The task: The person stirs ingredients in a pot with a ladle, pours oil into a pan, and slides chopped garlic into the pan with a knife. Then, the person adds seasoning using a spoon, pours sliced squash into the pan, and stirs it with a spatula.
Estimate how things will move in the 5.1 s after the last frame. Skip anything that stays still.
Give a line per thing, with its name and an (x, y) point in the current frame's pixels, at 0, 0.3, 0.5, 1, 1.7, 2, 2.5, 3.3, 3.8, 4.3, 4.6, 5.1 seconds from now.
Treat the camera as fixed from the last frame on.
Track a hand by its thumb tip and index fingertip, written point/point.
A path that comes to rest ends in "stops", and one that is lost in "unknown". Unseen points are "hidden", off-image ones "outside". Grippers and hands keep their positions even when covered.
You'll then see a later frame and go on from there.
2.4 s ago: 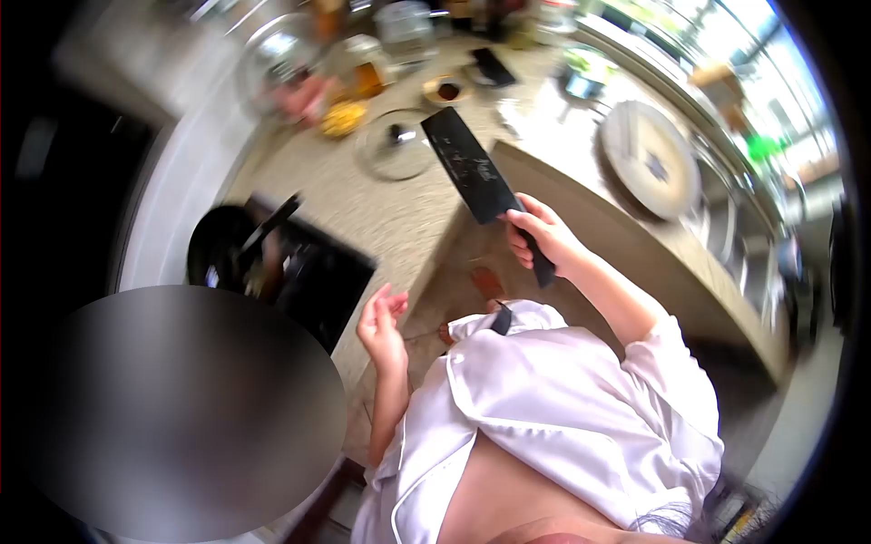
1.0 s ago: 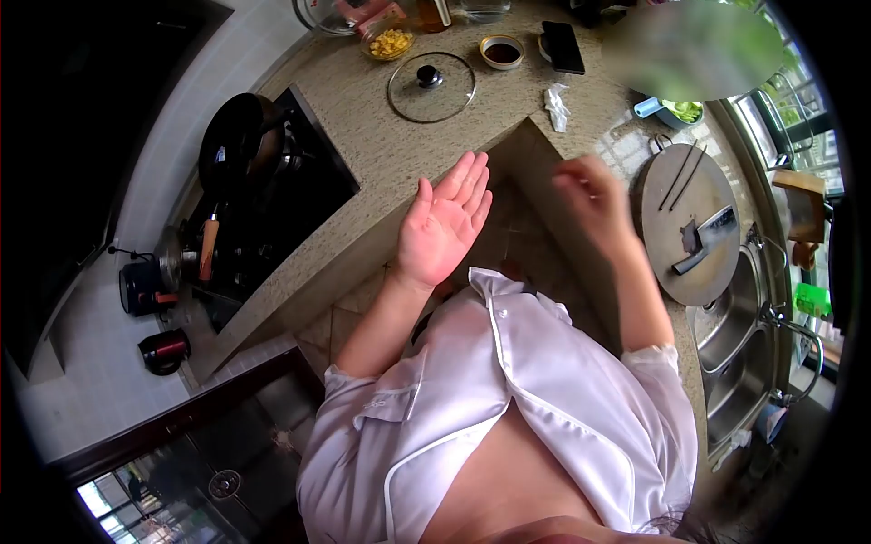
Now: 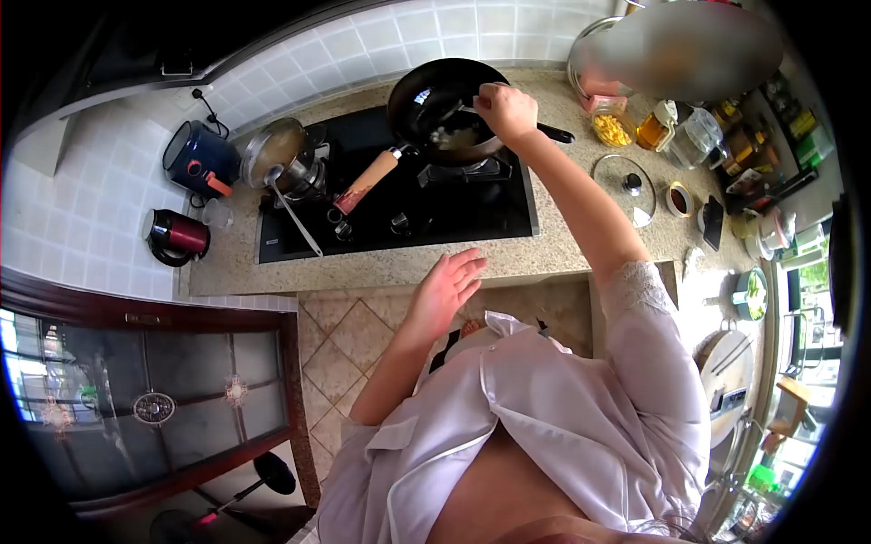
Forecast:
metal spatula with black handle: (533, 128) (533, 128) (508, 120) (533, 114) (503, 108) (511, 126) (517, 135) (503, 138) stops
red seasoning jar: hidden outside outside outside outside outside outside outside outside outside (709, 20) (551, 232)
chopped garlic: (453, 136) (453, 136) (453, 136) (488, 121) (444, 121) (463, 127) (456, 124) (444, 123) stops
left hand: (443, 255)/(476, 252) (409, 255)/(439, 251) (386, 255)/(411, 245) (321, 218)/(330, 212) (329, 198)/(334, 193) (327, 199)/(335, 196) (352, 250)/(367, 246) (490, 272)/(497, 276) (547, 260)/(546, 262) (542, 273)/(535, 272) (567, 236)/(563, 229) (561, 255)/(532, 201)
right hand: (479, 102)/(485, 103) (500, 118)/(496, 94) (542, 146)/(534, 123) (588, 115)/(564, 102) (539, 120)/(519, 106) (563, 138)/(537, 120) (552, 162)/(540, 132) (715, 75)/(718, 73) outside outside (710, 29)/(716, 17) (559, 276)/(563, 194)

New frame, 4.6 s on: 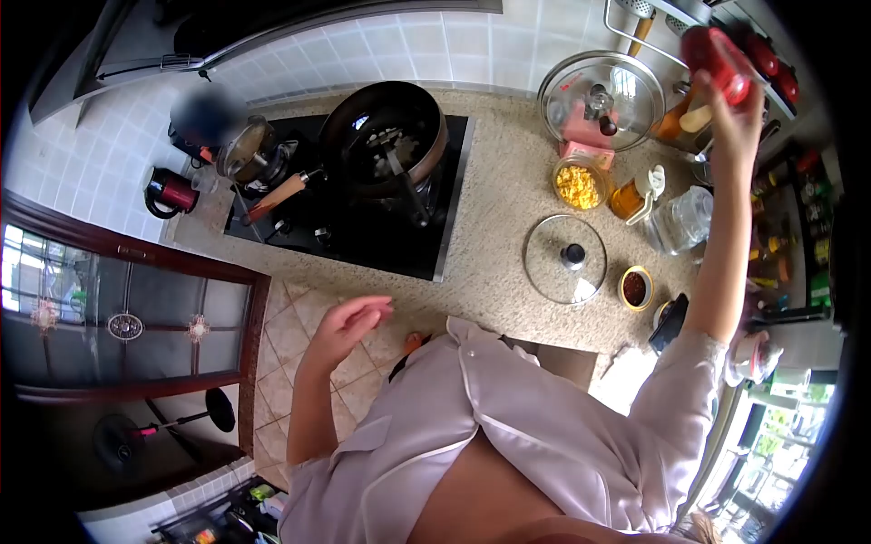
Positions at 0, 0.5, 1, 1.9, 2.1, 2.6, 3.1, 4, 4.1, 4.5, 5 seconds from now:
red seasoning jar: (716, 64) (331, 309) (276, 301) (299, 296) (303, 293) (315, 283) (322, 282) (306, 252) (299, 261) (309, 276) (367, 330)
small white seasoning spoon: hidden (349, 310) (277, 306) (298, 304) (307, 296) (316, 277) (324, 273) (370, 148) (361, 143) (306, 249) (376, 337)
left hand: (375, 312)/(389, 301) (302, 337)/(340, 272) (273, 335)/(278, 268) (292, 328)/(306, 263) (294, 322)/(312, 260) (302, 305)/(322, 252) (311, 302)/(330, 251) (302, 265)/(306, 233) (298, 274)/(300, 240) (304, 291)/(310, 254) (335, 349)/(378, 293)
right hand: (702, 75)/(728, 60) (330, 348)/(349, 279) (285, 325)/(288, 308) (316, 318)/(305, 310) (325, 302)/(319, 296) (337, 286)/(331, 283) (347, 282)/(341, 279) (374, 134)/(375, 133) (371, 131)/(372, 127) (328, 241)/(325, 237) (356, 383)/(400, 314)

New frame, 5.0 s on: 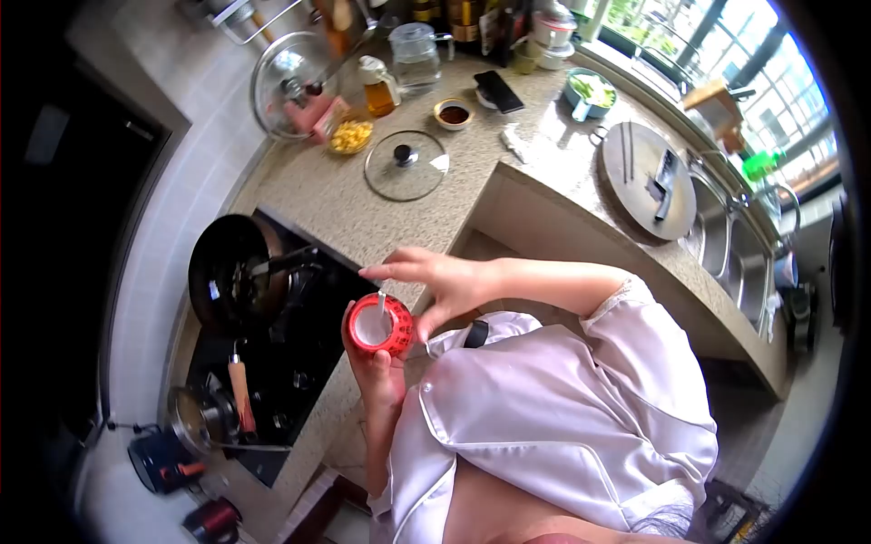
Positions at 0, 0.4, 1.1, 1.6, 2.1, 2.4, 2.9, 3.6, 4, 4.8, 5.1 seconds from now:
metal spatula with black handle: (278, 262) (278, 262) (278, 262) (278, 262) (278, 262) (278, 262) (265, 280) (254, 266) (257, 276) (284, 274) (284, 274)
red seasoning jar: (380, 325) (419, 237) outside outside stops
left hand: (381, 354)/(351, 307) (418, 262)/(382, 222) (398, 260)/(402, 254) (395, 269)/(397, 264) (382, 269)/(383, 265) (336, 321)/(336, 315) (241, 429)/(246, 420) (230, 426)/(237, 417) (232, 426)/(238, 417) (233, 428)/(242, 414) (248, 433)/(259, 418)
right hand: (425, 346)/(368, 273) (440, 276)/(401, 207) outside outside outside (306, 196)/(279, 177) (300, 273)/(270, 269) (278, 250)/(257, 259) (285, 270)/(258, 270) (332, 271)/(303, 245) (481, 156)/(476, 151)

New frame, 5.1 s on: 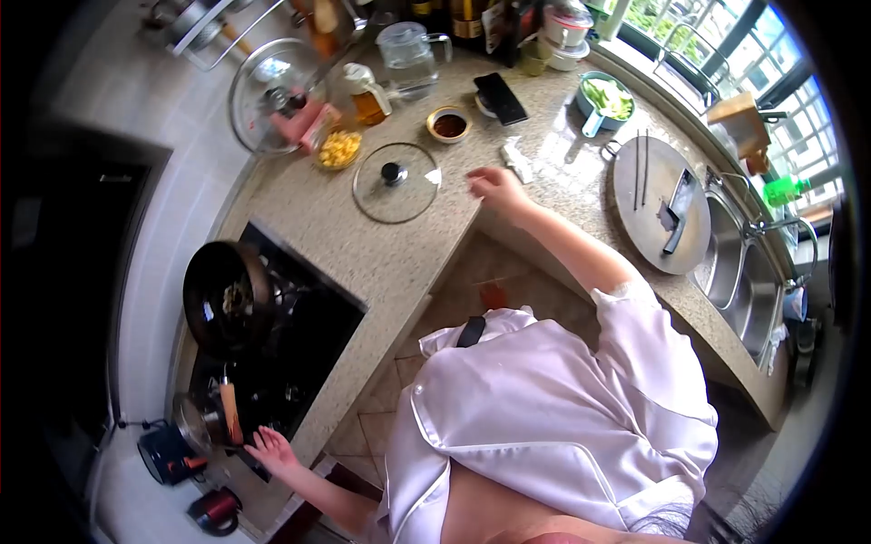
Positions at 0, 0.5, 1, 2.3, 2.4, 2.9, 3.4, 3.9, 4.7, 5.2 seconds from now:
metal spatula with black handle: (269, 298) (269, 298) (269, 298) (247, 383) (248, 382) (253, 370) (253, 370) (253, 370) (253, 370) (246, 363)
light blue plastic scoop with handle: (604, 101) (605, 102) (570, 82) (190, 294) (186, 302) (184, 272) (276, 227) (594, 101) (588, 109) (588, 109)
sliced green squash: (608, 98) (608, 98) (568, 82) (228, 306) stops
left hand: (242, 445)/(253, 429) (319, 365)/(323, 356) (283, 335)/(297, 318) (250, 415)/(259, 413) (251, 415)/(260, 411) (284, 412)/(294, 392) (370, 378)/(380, 371) (407, 306)/(415, 299) (353, 381)/(364, 369) (249, 465)/(242, 462)
right hand: (470, 184)/(466, 176) (595, 113)/(587, 117) (593, 131)/(590, 134) (231, 281)/(224, 275) (228, 283)/(220, 280) (227, 281)/(241, 276) (357, 256)/(361, 253) (585, 136)/(589, 139) (400, 239)/(387, 221) (280, 395)/(267, 382)

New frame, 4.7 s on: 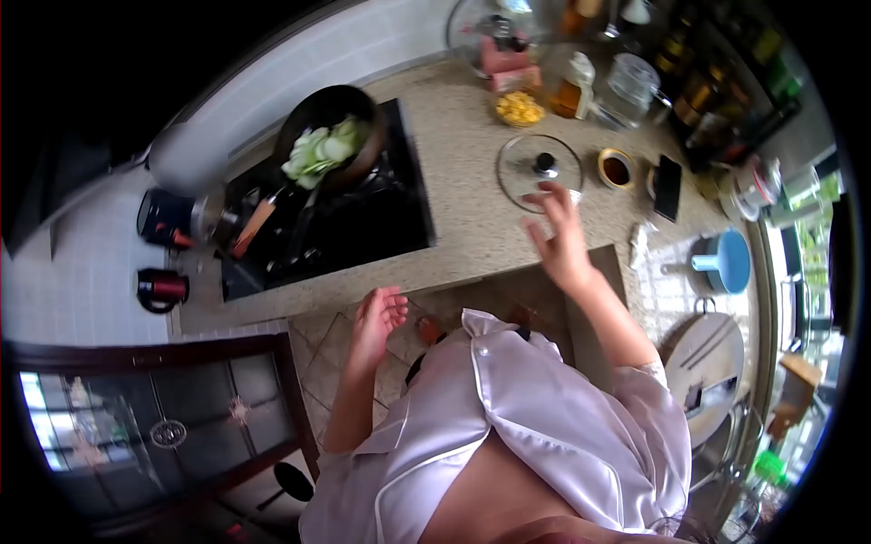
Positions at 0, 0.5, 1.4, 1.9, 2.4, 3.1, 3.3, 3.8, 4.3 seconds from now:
metal spatula with black handle: (306, 214) (305, 203) (325, 175) (317, 157) (344, 96) (307, 123) (287, 150) (311, 131) (306, 174)
sliced green squash: (323, 151) (323, 151) (319, 156) (316, 152) (330, 150) (306, 157) (294, 160) (310, 146) (316, 151)
left hand: (379, 291)/(396, 290) (227, 280)/(224, 273) (237, 245)/(240, 238) (236, 245)/(239, 238) (238, 245)/(240, 240) stops
right hand: (525, 223)/(529, 200) (311, 250)/(310, 231) (343, 192)/(324, 177) (325, 167)/(327, 163) (339, 84)/(352, 78) (311, 113)/(314, 111) (291, 140)/(288, 137) (311, 143)/(317, 137) (318, 181)/(300, 172)

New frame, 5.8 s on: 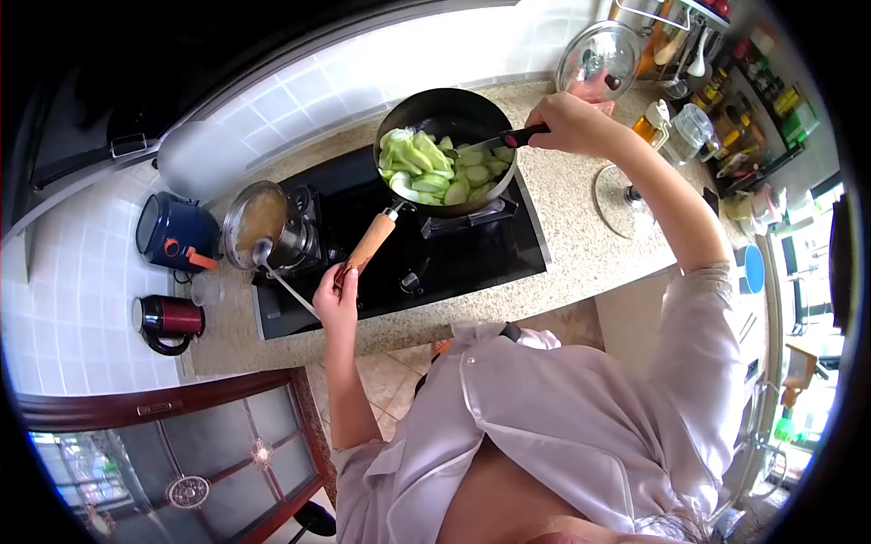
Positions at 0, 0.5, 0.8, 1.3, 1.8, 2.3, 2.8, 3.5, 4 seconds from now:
metal spatula with black handle: (501, 140) (498, 172) (510, 126) (499, 127) (516, 137) (503, 135) (487, 155) (499, 128) (504, 115)
right hand: (535, 144)/(539, 135) (544, 168)/(533, 164) (545, 126)/(556, 119) (525, 120)/(540, 127) (559, 128)/(559, 116) (536, 140)/(542, 135) (525, 156)/(503, 145) (544, 128)/(545, 124) (527, 99)/(542, 104)

